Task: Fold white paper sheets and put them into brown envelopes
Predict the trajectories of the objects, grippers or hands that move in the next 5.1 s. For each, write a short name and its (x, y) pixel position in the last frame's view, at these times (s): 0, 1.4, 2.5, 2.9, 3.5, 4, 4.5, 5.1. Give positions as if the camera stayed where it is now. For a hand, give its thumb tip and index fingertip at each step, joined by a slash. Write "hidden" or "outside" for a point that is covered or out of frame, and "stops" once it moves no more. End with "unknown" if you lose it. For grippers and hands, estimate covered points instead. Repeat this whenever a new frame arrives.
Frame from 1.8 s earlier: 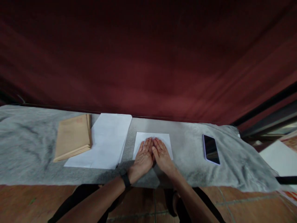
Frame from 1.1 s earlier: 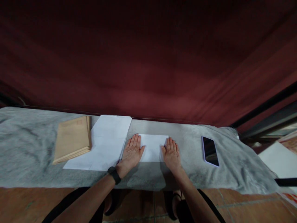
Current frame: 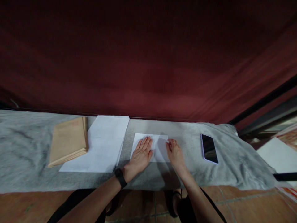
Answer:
left hand: (151, 151)/(153, 141) (139, 146)/(136, 136) (154, 170)/(153, 155) (154, 172)/(154, 156) (150, 169)/(152, 155) (142, 168)/(137, 154) (150, 154)/(150, 143) (147, 145)/(145, 136)
right hand: (167, 144)/(166, 141) (166, 145)/(171, 137) (159, 160)/(162, 147) (164, 161)/(167, 149) (154, 169)/(157, 155) (164, 165)/(170, 153) (154, 156)/(155, 147) (157, 147)/(160, 139)

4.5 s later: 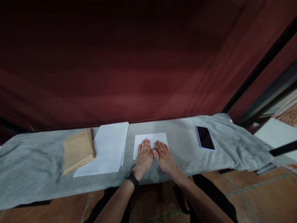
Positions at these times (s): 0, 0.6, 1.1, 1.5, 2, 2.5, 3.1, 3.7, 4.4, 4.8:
left hand: (151, 151)/(150, 142) (147, 144)/(144, 136) (148, 144)/(149, 136) (147, 142)/(145, 135) (143, 142)/(138, 136) (152, 153)/(153, 143) (162, 166)/(158, 153) (160, 168)/(159, 157) (151, 154)/(147, 144) (148, 147)/(143, 140)
right hand: (154, 151)/(155, 144) (156, 143)/(159, 137) (150, 143)/(151, 136) (155, 142)/(158, 135) (161, 141)/(165, 134) (153, 149)/(152, 141) (151, 147)/(149, 140) (151, 145)/(150, 138) (150, 158)/(146, 148) (148, 171)/(144, 160)

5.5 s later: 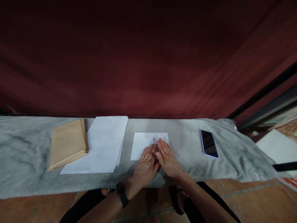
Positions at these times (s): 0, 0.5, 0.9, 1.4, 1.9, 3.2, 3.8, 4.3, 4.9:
left hand: (157, 161)/(157, 149) (155, 163)/(154, 150) (152, 161)/(153, 148) (154, 148)/(156, 138) (149, 143)/(149, 135) (155, 171)/(151, 156) (147, 164)/(149, 150) (148, 162)/(144, 148) (150, 155)/(148, 143)
right hand: (158, 154)/(157, 142) (160, 158)/(163, 145) (165, 154)/(170, 142) (156, 143)/(156, 135) (158, 143)/(161, 135) (149, 154)/(147, 144) (149, 159)/(148, 146) (160, 157)/(163, 144) (164, 148)/(166, 139)

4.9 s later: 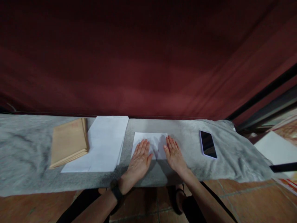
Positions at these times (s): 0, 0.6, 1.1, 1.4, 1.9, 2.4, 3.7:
left hand: (150, 155)/(148, 143) (150, 149)/(150, 138) (143, 143)/(140, 134) (141, 143)/(136, 135) (152, 159)/(154, 147) (155, 162)/(151, 148) (148, 155)/(153, 149)
right hand: (164, 148)/(166, 139) (154, 144)/(154, 136) (160, 144)/(163, 135) (165, 144)/(169, 136) (156, 157)/(156, 145) (164, 155)/(165, 144) (166, 152)/(166, 149)

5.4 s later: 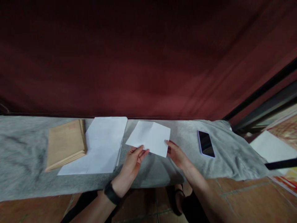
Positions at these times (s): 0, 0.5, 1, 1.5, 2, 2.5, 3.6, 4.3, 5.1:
folded white paper sheet: (150, 138) (152, 148) (151, 148) (152, 148) (152, 149) (151, 150) (150, 149) (151, 149) (153, 148)
left hand: (144, 148)/(138, 152) (158, 165)/(159, 173) (153, 151)/(153, 140) (148, 145)/(145, 136) (140, 149)/(136, 139) (151, 169)/(153, 154) (145, 156)/(144, 146) (145, 144)/(142, 136) (143, 145)/(140, 136)
right hand: (167, 143)/(164, 141) (166, 147)/(165, 141) (158, 144)/(156, 138) (153, 148)/(156, 139) (165, 149)/(169, 140) (151, 168)/(152, 153) (161, 156)/(164, 145) (155, 146)/(158, 137) (166, 144)/(168, 148)

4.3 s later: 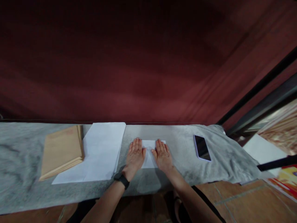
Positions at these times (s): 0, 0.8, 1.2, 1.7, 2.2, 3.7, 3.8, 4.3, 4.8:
folded white paper sheet: (149, 154) (152, 153) (153, 142) (146, 138) (151, 151) (149, 156) (149, 156) (150, 148) (149, 148)
left hand: (143, 149)/(140, 141) (141, 150)/(138, 142) (150, 156)/(153, 145) (141, 144)/(140, 142) (135, 149)/(131, 144) (137, 161)/(136, 150) (137, 161)/(138, 151) (141, 157)/(139, 158) (138, 153)/(136, 159)
right hand: (153, 151)/(156, 142) (164, 149)/(166, 152) (167, 141)/(166, 144) (163, 142)/(158, 143) (163, 150)/(160, 149) (165, 162)/(153, 157) (167, 165)/(155, 158) (161, 153)/(159, 155) (161, 152)/(161, 145)

